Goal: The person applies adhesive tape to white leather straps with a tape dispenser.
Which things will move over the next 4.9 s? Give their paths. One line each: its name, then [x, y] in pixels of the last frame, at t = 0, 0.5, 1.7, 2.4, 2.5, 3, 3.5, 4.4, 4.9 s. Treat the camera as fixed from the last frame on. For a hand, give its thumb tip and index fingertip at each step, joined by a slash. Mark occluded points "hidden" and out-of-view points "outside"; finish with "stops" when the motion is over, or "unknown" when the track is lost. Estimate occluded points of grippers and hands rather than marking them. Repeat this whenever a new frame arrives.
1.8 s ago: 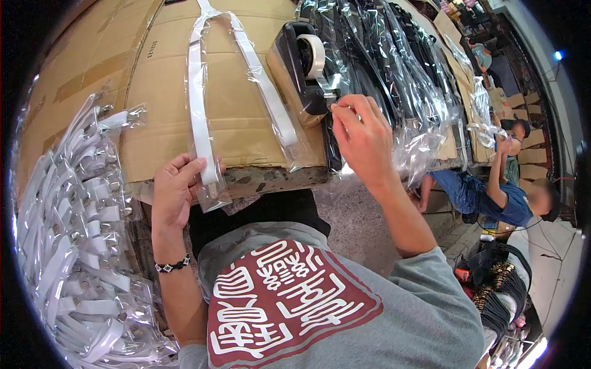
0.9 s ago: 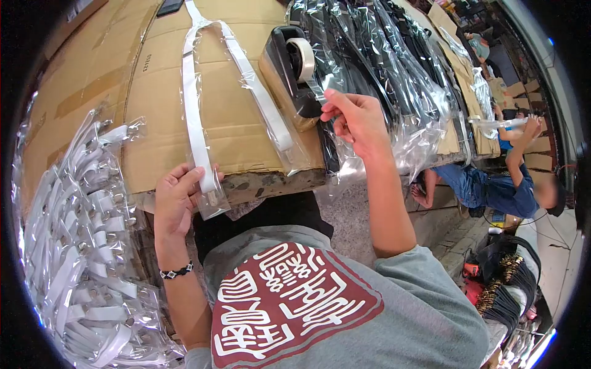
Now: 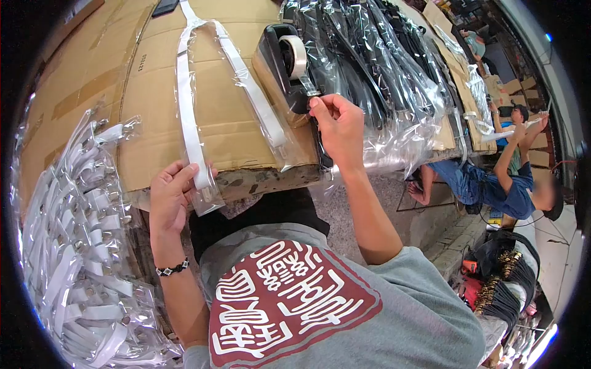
small piece of clear adhesive tape: [313, 96] [306, 117] [199, 96] [185, 135] [185, 135] [186, 137] [184, 139] hidden hidden
right hand: [314, 100]/[314, 107] [313, 120]/[309, 124] [197, 127]/[201, 107] [189, 136]/[190, 135] [189, 137]/[191, 135] [193, 139]/[192, 136] [190, 144]/[189, 136] [191, 143]/[194, 124] [185, 136]/[201, 104]

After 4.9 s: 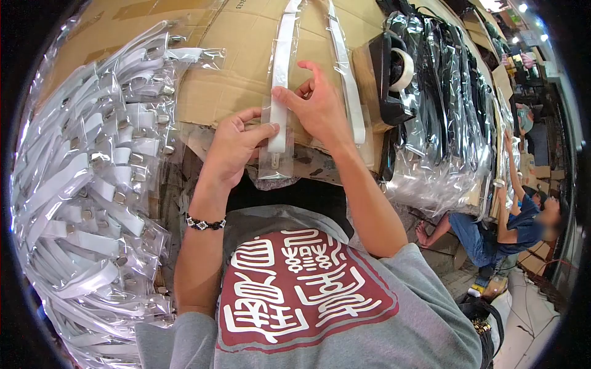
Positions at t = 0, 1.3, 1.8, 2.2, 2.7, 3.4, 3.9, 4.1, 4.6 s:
white Y-shaped suspender straps in clear plastic: [281, 63] [284, 63] [281, 63] [264, 61] [263, 49] stops
left hand: [274, 126]/[275, 116] [275, 128]/[275, 116] [273, 126]/[276, 116] [263, 115]/[246, 93] [286, 147]/[270, 98] [299, 135]/[275, 92] outside outside outside
right hand: [278, 92]/[301, 70] [282, 82]/[298, 62] [309, 84]/[312, 76] [314, 99]/[310, 95] [313, 103]/[310, 101] [316, 103]/[312, 100] [320, 104]/[313, 103] [320, 104]/[316, 101] [306, 106]/[306, 105]

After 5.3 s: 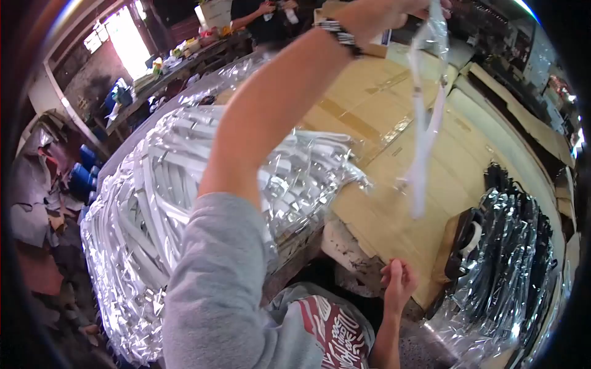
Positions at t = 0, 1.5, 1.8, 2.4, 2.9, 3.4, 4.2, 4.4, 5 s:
white Y-shaped suspender straps in clear plastic: [423, 115] [113, 131] [132, 123] [211, 126] [242, 126] hidden hidden hidden hidden
right hand: [398, 261]/[391, 260] [259, 246]/[257, 237] [221, 191]/[218, 183] [307, 157]/[310, 156] [384, 227]/[382, 226] [409, 245]/[411, 241] stops

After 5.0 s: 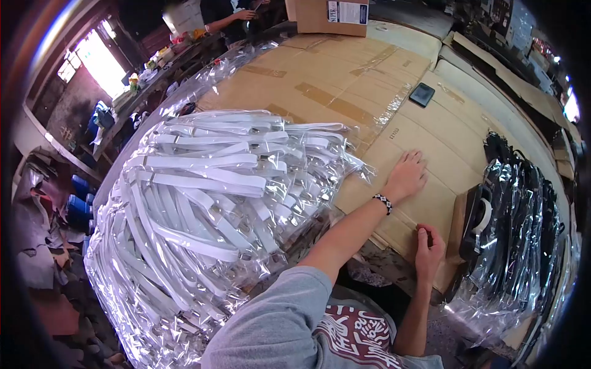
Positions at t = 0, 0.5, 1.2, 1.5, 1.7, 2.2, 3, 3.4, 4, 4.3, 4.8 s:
left hand: [427, 176]/[425, 161] [426, 176]/[425, 161] [427, 176]/[427, 163] [427, 176]/[427, 162] [427, 176]/[427, 162] [428, 177]/[428, 163] [424, 190]/[425, 170] [417, 206]/[420, 192] [408, 197]/[401, 205] [410, 200]/[402, 207] [413, 200]/[406, 210]
right hand: [424, 230]/[421, 227] [424, 231]/[423, 227] [428, 234]/[426, 230] [427, 234]/[426, 231] [427, 234]/[426, 231] [428, 236]/[426, 232] [429, 226]/[428, 223] [434, 223]/[427, 238] [430, 214]/[429, 230] [426, 219]/[424, 235] [414, 227]/[416, 241]

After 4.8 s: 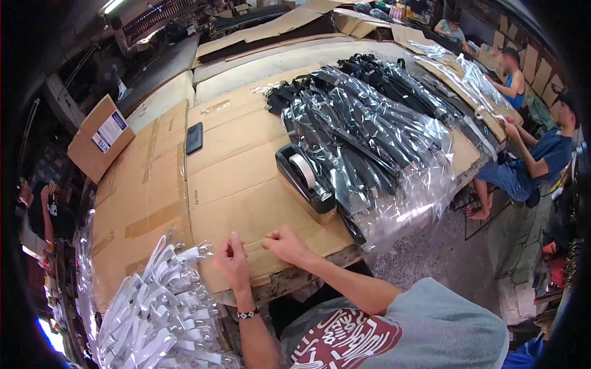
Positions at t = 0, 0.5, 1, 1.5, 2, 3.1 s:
left hand: [236, 238]/[243, 247] [245, 237]/[252, 249] [247, 239]/[246, 250] [248, 237]/[250, 247] [250, 239]/[252, 248] [245, 234]/[250, 243]
right hand: [264, 246]/[277, 252] [264, 244]/[276, 250] [261, 242]/[276, 246] [258, 238]/[271, 245] [258, 237]/[277, 246] [268, 233]/[280, 242]

